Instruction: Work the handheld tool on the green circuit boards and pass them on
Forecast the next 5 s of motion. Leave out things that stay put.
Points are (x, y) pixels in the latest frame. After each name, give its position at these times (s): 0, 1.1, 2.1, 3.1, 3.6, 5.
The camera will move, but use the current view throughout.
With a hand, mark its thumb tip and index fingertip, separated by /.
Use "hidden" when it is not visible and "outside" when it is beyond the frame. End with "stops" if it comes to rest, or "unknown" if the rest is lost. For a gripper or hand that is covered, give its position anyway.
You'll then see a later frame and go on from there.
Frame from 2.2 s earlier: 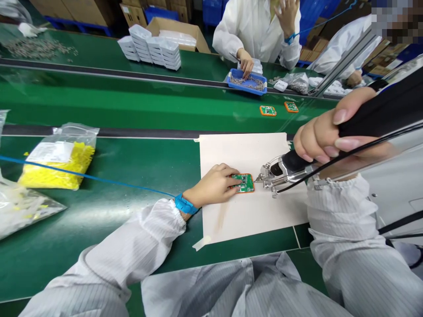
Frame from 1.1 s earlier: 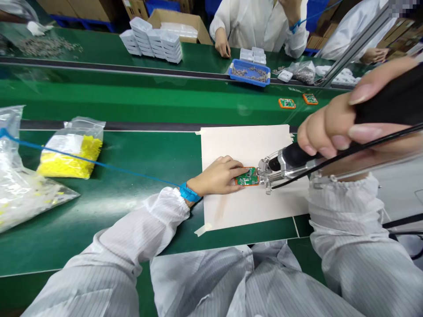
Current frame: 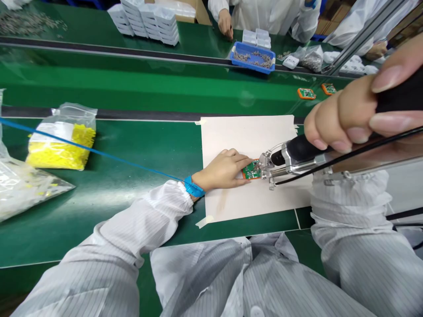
black electric screwdriver: hidden (346, 132) (362, 132) (331, 135) hidden (328, 124)
green circuit board in orange housing: (251, 170) (252, 169) (253, 171) (250, 170) (253, 178) (255, 178)
left hand: (250, 182)/(254, 162) (249, 180)/(252, 166) (250, 181)/(254, 161) (250, 182)/(253, 163) (249, 186)/(256, 161) (252, 186)/(253, 171)

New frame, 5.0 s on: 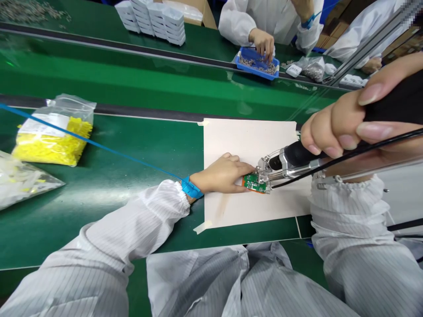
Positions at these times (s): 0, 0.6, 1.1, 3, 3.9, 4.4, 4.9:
black electric screwdriver: (344, 130) (339, 131) (345, 134) (383, 127) (360, 116) outside hidden
green circuit board in orange housing: (255, 182) (254, 182) (254, 184) (261, 183) (257, 183) (285, 189) (275, 113)
left hand: (252, 191)/(254, 174) (251, 190)/(255, 173) (250, 192)/(255, 161) (248, 194)/(250, 184) (248, 194)/(251, 185) (247, 193)/(249, 184) (236, 135)/(237, 120)
right hand: (358, 133)/(372, 108) (356, 133)/(378, 103) (384, 116)/(390, 91) outside (361, 125)/(391, 97) (370, 119)/(370, 95) unknown

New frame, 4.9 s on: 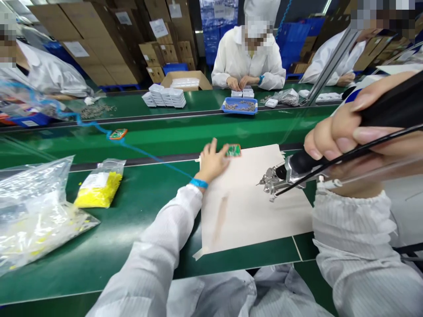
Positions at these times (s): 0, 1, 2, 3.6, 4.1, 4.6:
black electric screwdriver: (347, 135) (335, 120) (317, 123) hidden hidden (319, 136)
green circuit board in orange housing: (232, 151) (263, 116) stops
green circuit board in orange housing: (118, 135) (118, 135) (118, 135) (118, 135) (170, 113) (215, 157)
left hand: (229, 163)/(228, 150) (222, 157)/(222, 153) (223, 157)/(223, 153) (192, 139)/(188, 133) (180, 133)/(175, 134) (219, 174)/(220, 166)
right hand: (347, 135)/(360, 108) (304, 139)/(312, 117) (280, 151)/(284, 130) unknown

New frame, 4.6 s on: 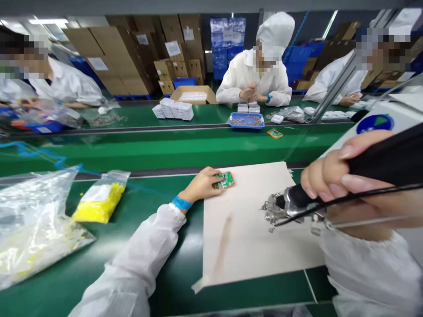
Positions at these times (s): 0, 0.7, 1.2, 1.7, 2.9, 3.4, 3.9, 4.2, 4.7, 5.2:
black electric screwdriver: (344, 174) (291, 179) (288, 183) (308, 193) (275, 200) (269, 212) (297, 195) (278, 195) stops
green circuit board in orange housing: (224, 180) (237, 220) (236, 220) (250, 220) (248, 220) (247, 220) (250, 223) stops
left hand: (223, 189)/(225, 181) (238, 228)/(242, 219) (236, 228)/(241, 219) (250, 229)/(254, 215) (248, 227)/(251, 216) (249, 227)/(252, 215) (251, 228)/(255, 206) (251, 228)/(254, 208) stops
right hand: (350, 175)/(350, 152) (289, 186)/(285, 171) (271, 198)/(274, 186) (334, 189)/(336, 163) (280, 202)/(284, 189) (266, 224)/(266, 216) (321, 191)/(325, 165) (287, 196)/(282, 179) (276, 197)/(287, 184) (273, 200)/(285, 185)

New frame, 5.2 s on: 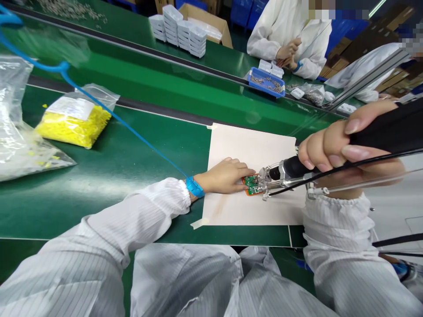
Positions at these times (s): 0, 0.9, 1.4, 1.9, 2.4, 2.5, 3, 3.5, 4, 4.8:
black electric screwdriver: (340, 148) (347, 156) (345, 159) (337, 146) (334, 147) (335, 150) (338, 149) (335, 149) (334, 154) (340, 146)
left hand: (248, 188)/(254, 175) (250, 187)/(249, 185) (251, 192)/(250, 183) (248, 186)/(253, 178) (248, 185)/(252, 179) (248, 185)/(252, 179) (247, 185)/(252, 179) (245, 184)/(252, 179) (244, 184)/(248, 179) (245, 193)/(248, 191)
right hand: (341, 151)/(359, 139) (370, 153)/(399, 131) (373, 157)/(400, 134) (344, 151)/(367, 134) (343, 150)/(359, 135) (341, 151)/(362, 139) (360, 145)/(374, 132) (344, 143)/(359, 125) (330, 160)/(341, 147) (354, 144)/(363, 140)

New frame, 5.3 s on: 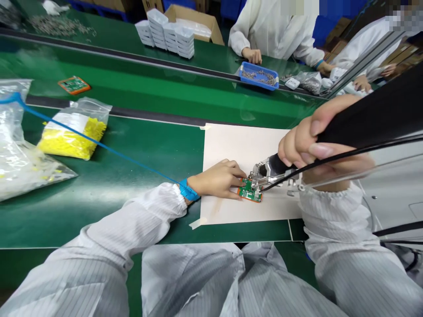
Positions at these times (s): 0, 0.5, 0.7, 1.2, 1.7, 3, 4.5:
black electric screwdriver: (327, 138) (335, 138) (329, 140) (330, 140) (339, 108) outside outside
green circuit board in orange housing: (250, 190) (251, 173) (252, 173) (252, 173) (233, 173) (233, 102) (233, 102)
left hand: (243, 201)/(244, 189) (244, 183)/(243, 172) (245, 183)/(243, 173) (245, 182)/(244, 173) (240, 182)/(238, 175) (251, 149)/(241, 159) (300, 128)/(298, 127)
right hand: (311, 143)/(322, 131) (350, 141)/(381, 110) (320, 148)/(334, 126) (328, 144)/(353, 122) (322, 144)/(320, 119) (266, 160)/(270, 145) (231, 153)/(233, 148)

